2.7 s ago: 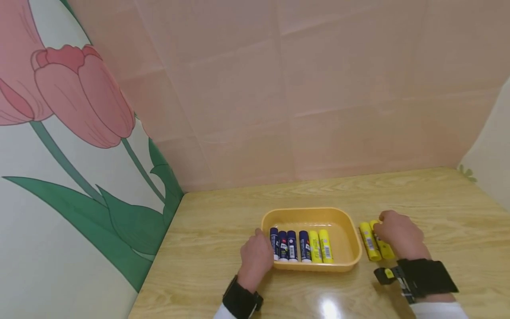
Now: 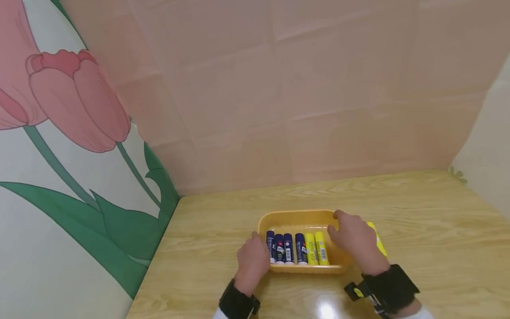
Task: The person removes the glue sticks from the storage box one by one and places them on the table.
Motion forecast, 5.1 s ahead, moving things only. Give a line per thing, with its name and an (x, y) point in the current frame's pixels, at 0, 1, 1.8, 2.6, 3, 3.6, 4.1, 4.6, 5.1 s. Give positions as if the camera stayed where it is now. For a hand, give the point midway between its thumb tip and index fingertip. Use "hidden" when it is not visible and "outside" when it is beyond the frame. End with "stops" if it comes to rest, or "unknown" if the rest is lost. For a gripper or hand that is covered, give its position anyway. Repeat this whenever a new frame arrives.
yellow glue stick: (322, 248) (322, 248) (322, 248) (323, 250) (323, 250) (325, 249) (326, 246) (328, 241) (332, 239)
right hand: (347, 223) (331, 231) (332, 237) (333, 242) (333, 241) (334, 241) (336, 235) (337, 229) (340, 226)

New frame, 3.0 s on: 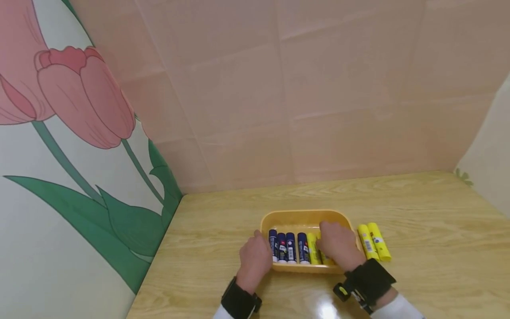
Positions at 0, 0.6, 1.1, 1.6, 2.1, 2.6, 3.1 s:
yellow glue stick: (325, 249) (326, 249) (328, 246) (330, 241) (334, 239) (342, 234) (352, 230)
right hand: (335, 241) (336, 240) (338, 235) (339, 228) (343, 225) (351, 220) (361, 216)

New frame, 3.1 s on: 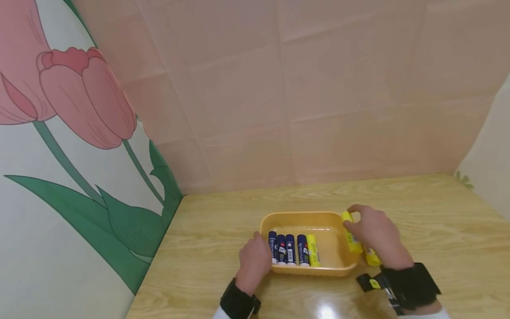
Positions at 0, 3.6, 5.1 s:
yellow glue stick: (351, 232) (390, 242) hidden
right hand: (360, 218) (402, 235) unknown

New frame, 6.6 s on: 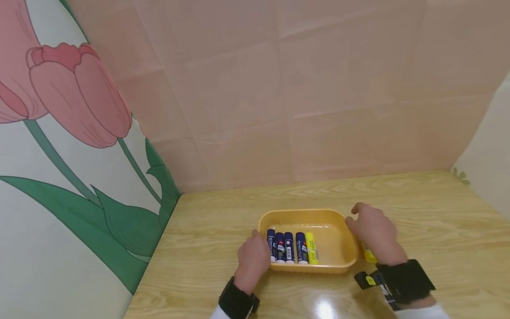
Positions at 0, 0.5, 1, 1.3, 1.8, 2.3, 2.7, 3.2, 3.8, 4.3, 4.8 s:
right hand: (365, 216) (346, 223) (335, 231) (330, 234) (324, 233) (321, 238) (321, 240) (323, 241) (324, 239) (325, 237) (328, 231)

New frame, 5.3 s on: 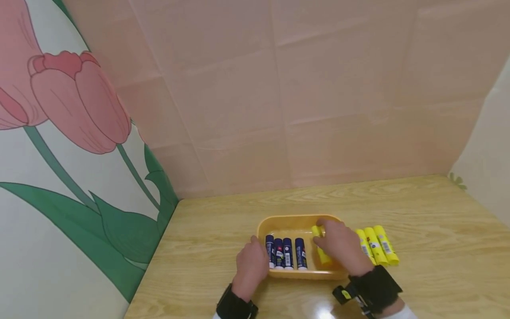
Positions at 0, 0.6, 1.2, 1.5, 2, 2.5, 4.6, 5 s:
yellow glue stick: (321, 245) (329, 242) (342, 237) (349, 235) (363, 234) (378, 234) (397, 241) (397, 243)
right hand: (330, 233) (338, 228) (352, 224) (359, 222) (373, 220) (387, 220) (409, 231) (410, 232)

